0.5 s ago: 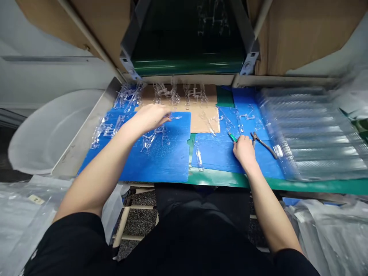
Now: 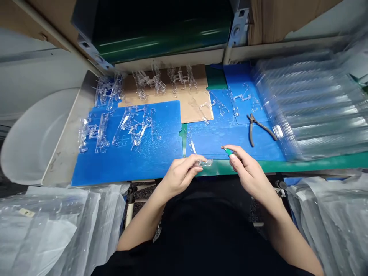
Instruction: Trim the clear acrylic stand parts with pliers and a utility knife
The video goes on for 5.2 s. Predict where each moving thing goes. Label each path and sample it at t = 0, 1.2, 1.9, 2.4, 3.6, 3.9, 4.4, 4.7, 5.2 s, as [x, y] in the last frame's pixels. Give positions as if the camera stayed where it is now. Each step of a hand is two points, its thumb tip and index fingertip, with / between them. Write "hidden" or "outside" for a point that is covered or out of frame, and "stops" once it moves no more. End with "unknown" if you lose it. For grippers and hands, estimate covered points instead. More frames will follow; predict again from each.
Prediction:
green utility knife: [230, 153] [221, 161] [234, 181] [232, 164] [217, 182] [217, 179] [234, 171] [234, 155] [225, 158]
clear acrylic stand part: [203, 163] [197, 174] [201, 178] [200, 175] [204, 182] [205, 180] [206, 169] [212, 191] [209, 193]
left hand: [200, 166]/[206, 161] [193, 176]/[202, 178] [197, 177]/[205, 187] [196, 175]/[205, 183] [201, 183]/[205, 193] [202, 182]/[208, 190] [202, 172]/[213, 175] [209, 167]/[226, 164] [207, 175]/[218, 161]
right hand: [231, 156]/[223, 150] [222, 165]/[213, 155] [213, 181]/[208, 181] [218, 166]/[215, 161] [222, 189]/[210, 179] [220, 185]/[211, 178] [212, 177]/[213, 169] [218, 154]/[219, 159] [212, 152]/[216, 158]

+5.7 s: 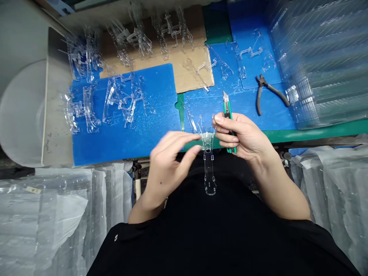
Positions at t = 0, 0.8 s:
green utility knife: [228, 123] [239, 133]
clear acrylic stand part: [209, 159] [196, 146]
left hand: [200, 153]/[203, 136] [201, 154]/[200, 146]
right hand: [212, 119]/[224, 127] [238, 139]/[226, 131]

